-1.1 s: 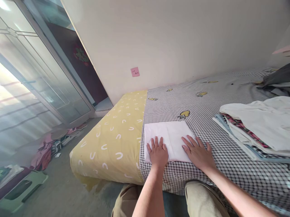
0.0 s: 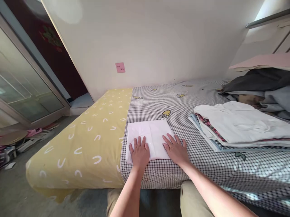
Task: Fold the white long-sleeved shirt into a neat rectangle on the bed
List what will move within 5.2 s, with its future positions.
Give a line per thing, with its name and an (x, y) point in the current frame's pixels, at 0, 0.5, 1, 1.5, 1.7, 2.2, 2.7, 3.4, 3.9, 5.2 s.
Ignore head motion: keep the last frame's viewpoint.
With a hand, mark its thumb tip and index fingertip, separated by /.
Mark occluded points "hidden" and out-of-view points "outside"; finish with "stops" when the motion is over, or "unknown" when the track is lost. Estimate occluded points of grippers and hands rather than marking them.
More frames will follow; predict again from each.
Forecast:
left hand: (145, 144)/(144, 137) (144, 147)/(143, 140) (144, 147)/(143, 140) (145, 145)/(144, 139) (145, 146)/(144, 139) (144, 146)/(143, 140) (143, 147)/(143, 140) (132, 143)/(131, 136) (132, 143)/(131, 136) (129, 133)/(127, 129)

